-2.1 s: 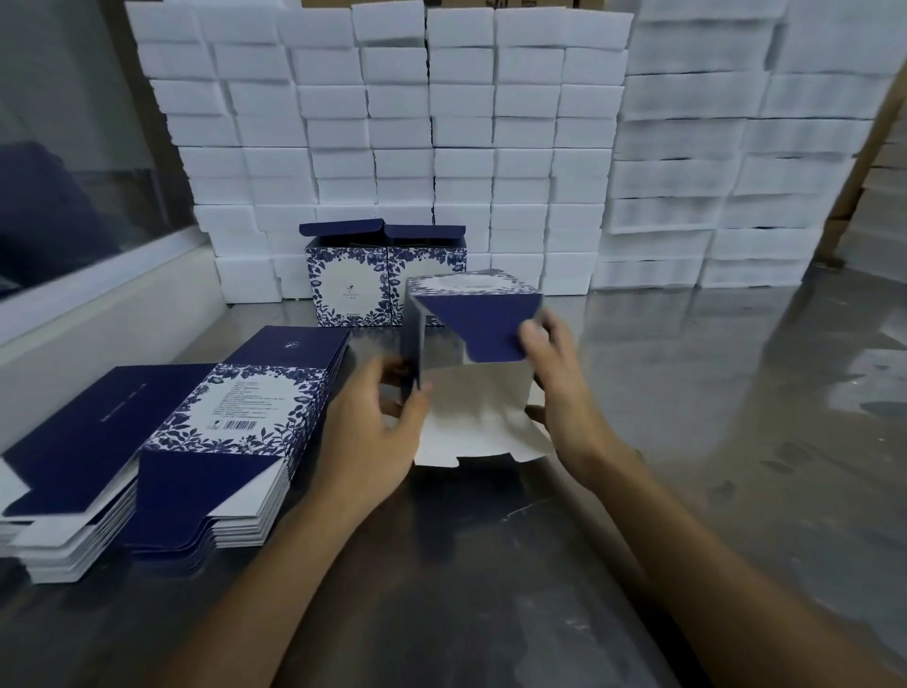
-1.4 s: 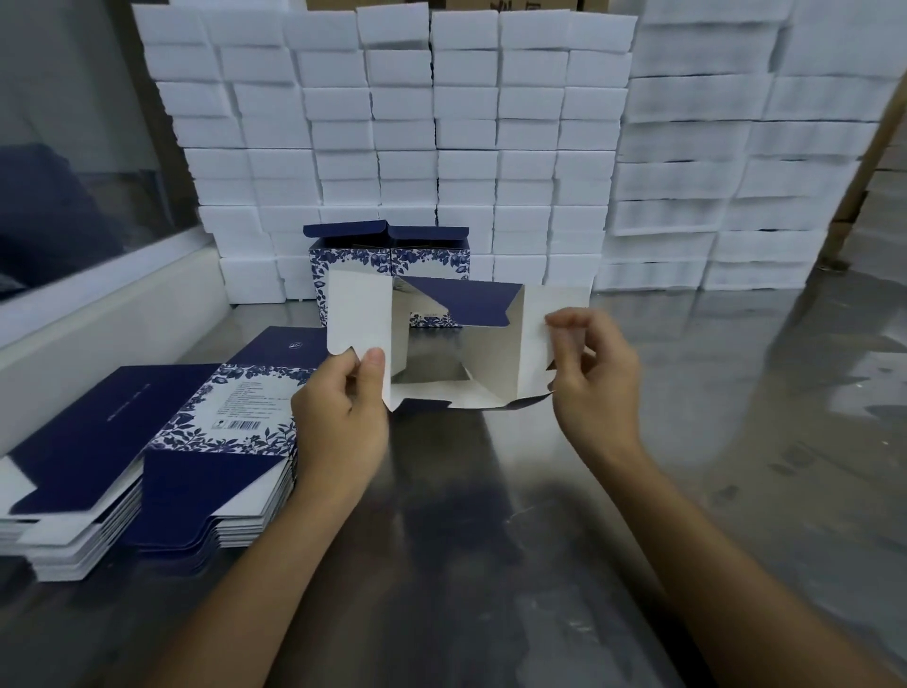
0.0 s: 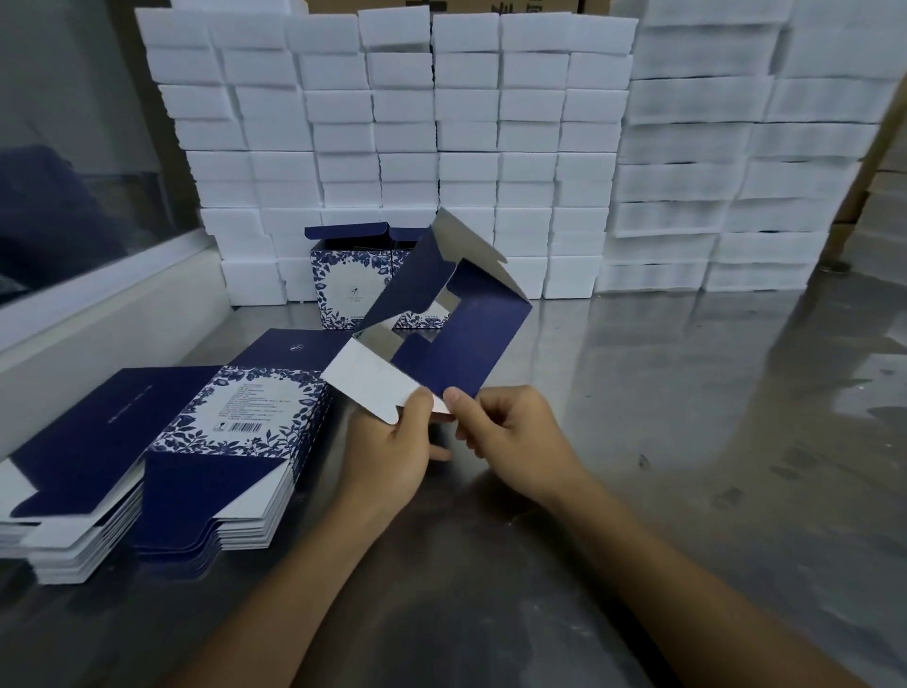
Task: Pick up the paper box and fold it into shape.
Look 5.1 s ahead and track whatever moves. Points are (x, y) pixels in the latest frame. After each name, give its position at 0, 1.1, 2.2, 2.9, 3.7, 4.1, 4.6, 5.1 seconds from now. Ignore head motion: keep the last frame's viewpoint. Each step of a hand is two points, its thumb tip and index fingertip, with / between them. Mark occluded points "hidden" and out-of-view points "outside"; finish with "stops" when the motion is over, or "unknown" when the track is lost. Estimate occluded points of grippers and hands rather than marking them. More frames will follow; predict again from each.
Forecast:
navy and white floral paper box: (437, 323) (456, 342) (438, 365) (446, 369) (466, 369) (463, 372) (459, 374) (466, 370)
left hand: (418, 392)/(457, 405) (423, 406)/(424, 429) (427, 359)/(396, 352) (432, 367)/(400, 355) (407, 360)/(415, 348) (396, 366)/(393, 398) (409, 371)/(384, 407) (430, 405)/(406, 431)
right hand: (448, 388)/(454, 438) (532, 356)/(523, 406) (484, 366)/(491, 339) (494, 380)/(505, 399) (528, 327)/(522, 356) (517, 328)/(529, 365) (516, 331)/(524, 366) (522, 325)/(527, 358)

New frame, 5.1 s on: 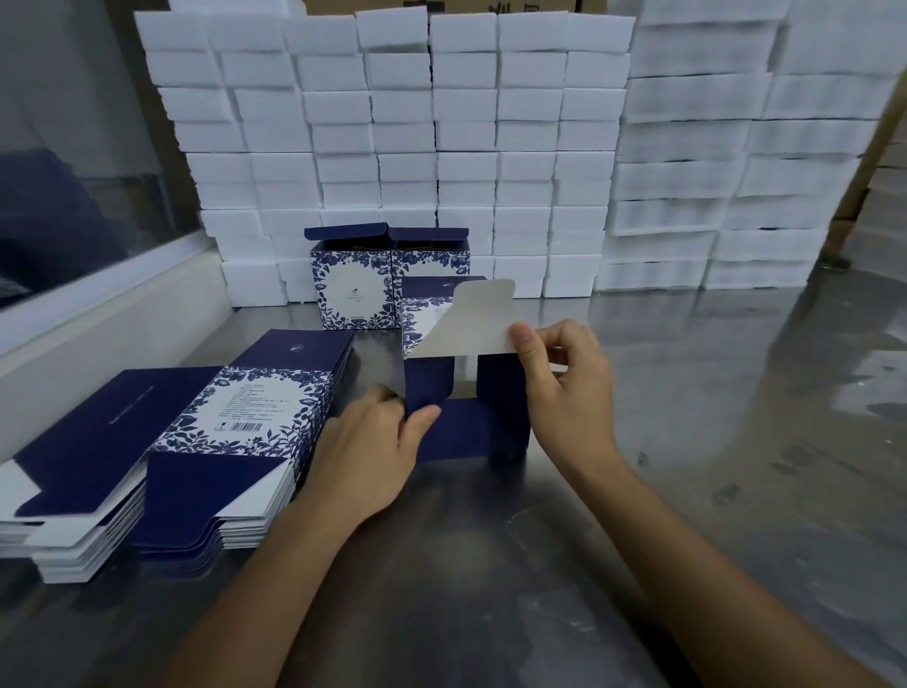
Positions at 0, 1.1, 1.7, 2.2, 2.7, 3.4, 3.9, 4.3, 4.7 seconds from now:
navy and white floral paper box: (465, 369) (450, 361) (452, 362) (456, 360) (448, 364) (447, 326) (451, 338) (437, 354) (478, 371)
left hand: (430, 404)/(407, 430) (407, 365)/(409, 344) (418, 367)/(409, 343) (443, 396)/(411, 336) (442, 409)/(389, 318) (397, 365)/(392, 336) (418, 378)/(380, 342) (451, 387)/(401, 354) (473, 435)/(428, 412)
right hand: (520, 323)/(526, 356) (466, 367)/(472, 355) (474, 358)/(471, 344) (495, 354)/(493, 331) (467, 392)/(494, 312) (506, 351)/(506, 341) (501, 368)/(513, 351) (483, 358)/(492, 331) (535, 330)/(514, 334)

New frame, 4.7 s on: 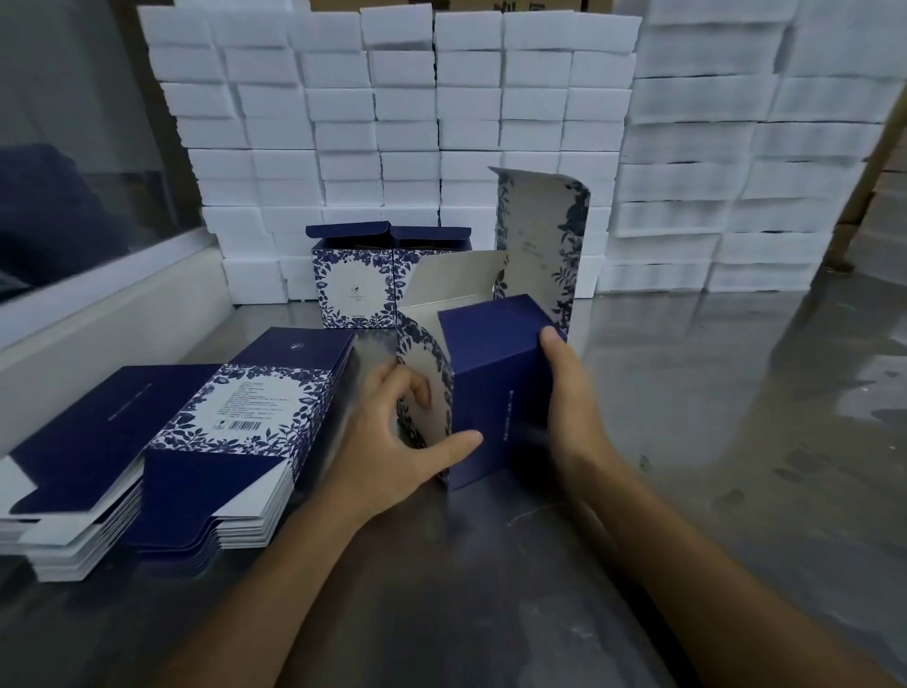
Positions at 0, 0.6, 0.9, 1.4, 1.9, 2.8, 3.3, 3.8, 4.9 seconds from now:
navy and white floral paper box: (479, 372) (460, 352) (457, 350) (475, 326) (445, 360) (410, 360) (418, 372) (436, 369) (455, 372)
left hand: (474, 437)/(428, 412) (472, 439)/(411, 399) (469, 437)/(409, 394) (455, 388)/(398, 340) (370, 340)/(379, 357) (348, 358)/(347, 379) (344, 344)/(356, 364) (385, 368)/(392, 374) (387, 359)/(373, 355)
right hand: (537, 331)/(516, 335) (510, 341)/(504, 399) (495, 349)/(500, 420) (504, 381)/(511, 423) (519, 382)/(549, 402) (460, 368)/(466, 321) (478, 351)/(488, 358) (497, 343)/(506, 355) (556, 336)/(512, 352)

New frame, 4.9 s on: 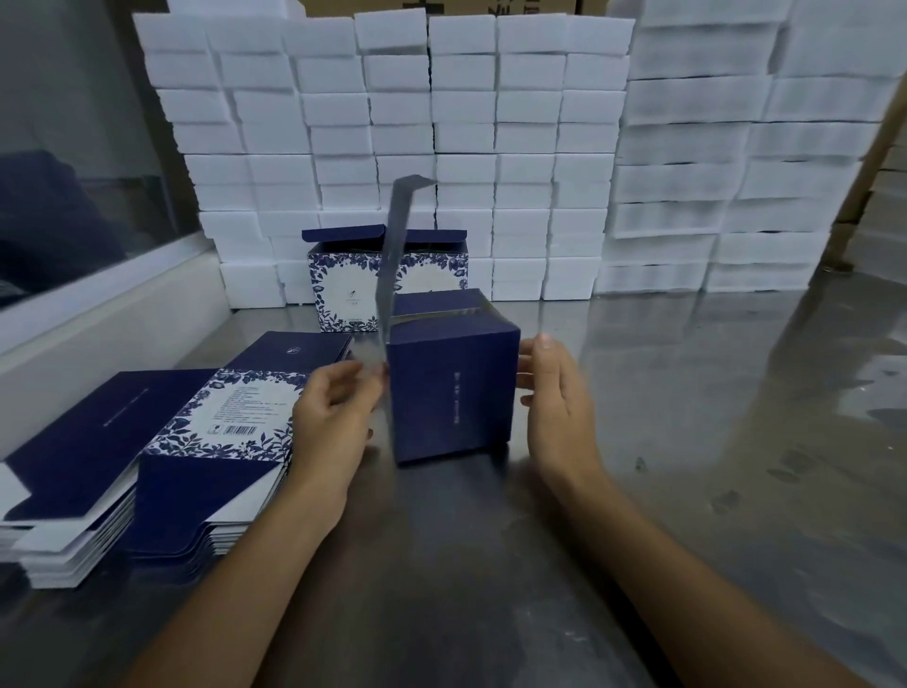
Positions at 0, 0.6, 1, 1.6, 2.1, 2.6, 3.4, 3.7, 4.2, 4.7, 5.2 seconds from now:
navy and white floral paper box: (449, 376) (449, 380) (446, 388) (446, 384) (444, 388) (445, 384) (445, 379) (438, 383) (450, 400) (444, 388) (458, 387)
left hand: (382, 363)/(368, 359) (379, 356)/(375, 348) (374, 352)/(369, 316) (403, 364)/(407, 341) (401, 361)/(408, 342) (406, 370)/(404, 334) (375, 367)/(398, 369) (374, 375)/(352, 334) (391, 353)/(394, 316) (415, 370)/(413, 339) (421, 375)/(424, 337)
right hand: (549, 339)/(506, 355) (538, 332)/(501, 350) (512, 341)/(519, 310) (432, 369)/(423, 347) (467, 356)/(471, 352) (497, 341)/(495, 346) (501, 368)/(524, 337) (452, 400)/(521, 319) (501, 327)/(497, 311) (461, 364)/(465, 334) (452, 360)/(452, 348)

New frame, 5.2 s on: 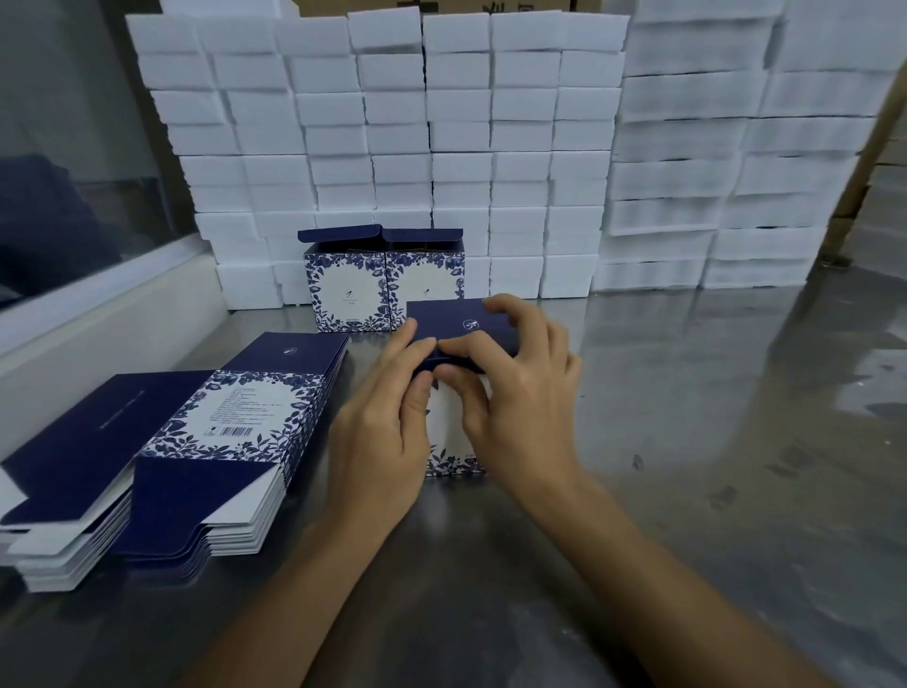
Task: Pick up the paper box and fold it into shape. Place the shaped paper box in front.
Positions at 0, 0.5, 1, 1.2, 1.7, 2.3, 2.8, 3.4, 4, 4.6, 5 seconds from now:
navy and white floral paper box: (453, 386) (454, 385) (445, 381) (439, 379) (512, 339) (492, 292) (493, 277) stops
navy and white floral paper box: (186, 418) (186, 418) (186, 418) (186, 418) (186, 418) (186, 418) (186, 418) (186, 418) (185, 427) (177, 408) (301, 355)
left hand: (417, 375)/(420, 336) (409, 367)/(411, 340) (385, 357)/(394, 344) (384, 351)/(392, 348) (444, 423)/(431, 419) (435, 415)/(420, 415) (435, 415)/(420, 414) (421, 398)/(404, 399) (311, 407)/(263, 401) (279, 409)/(294, 344) (410, 429)/(436, 370)
right hand: (448, 358)/(448, 347) (462, 353)/(464, 342) (494, 348)/(488, 338) (488, 364)/(466, 335) (501, 359)/(515, 303) (494, 318)/(504, 255) (453, 348)/(463, 349) (469, 424)/(470, 420) (497, 393)/(493, 414) (496, 391)/(491, 415) (464, 370)/(430, 387)

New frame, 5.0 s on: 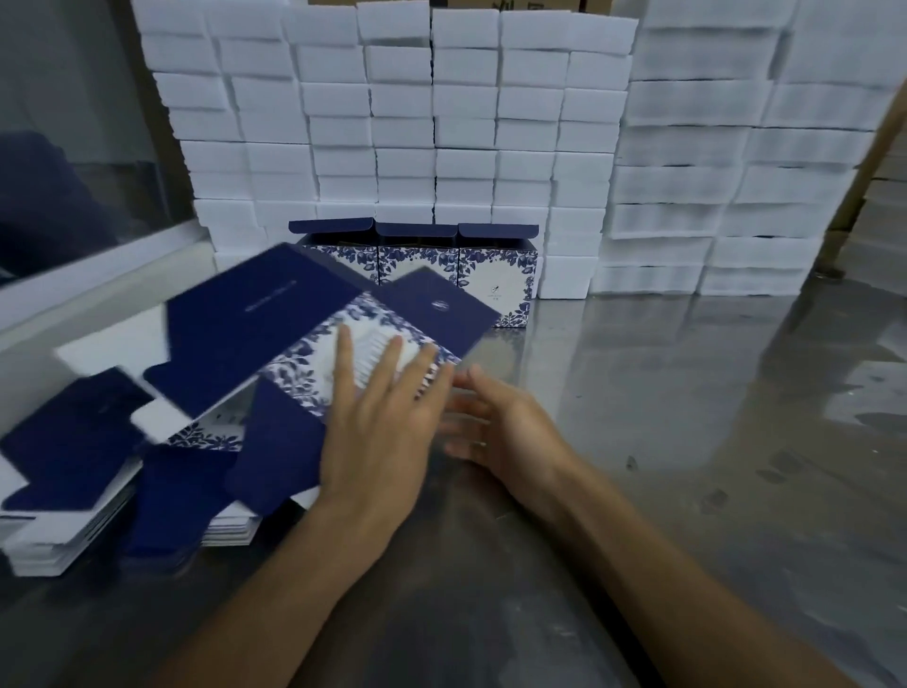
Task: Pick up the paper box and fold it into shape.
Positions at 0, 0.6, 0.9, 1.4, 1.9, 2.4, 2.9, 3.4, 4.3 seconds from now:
navy and white floral paper box: (300, 345) (483, 373) (472, 402) (465, 414) (485, 370) (442, 359) (480, 379) (467, 365) (437, 336)
left hand: (407, 424)/(435, 366) (373, 356)/(357, 342) (406, 410)/(377, 369) (384, 387)/(366, 379) (386, 366)/(409, 357) (486, 405)/(486, 370) (398, 409)/(413, 361) (406, 375)/(410, 374) (349, 346)/(361, 384)
right hand: (462, 367)/(428, 382) (595, 368)/(574, 389) (545, 380)/(544, 374) (548, 360)/(542, 367) (568, 332)/(537, 323) (469, 353)/(450, 321) (569, 382)/(543, 362) (499, 341)/(498, 324) (482, 366)/(486, 351)

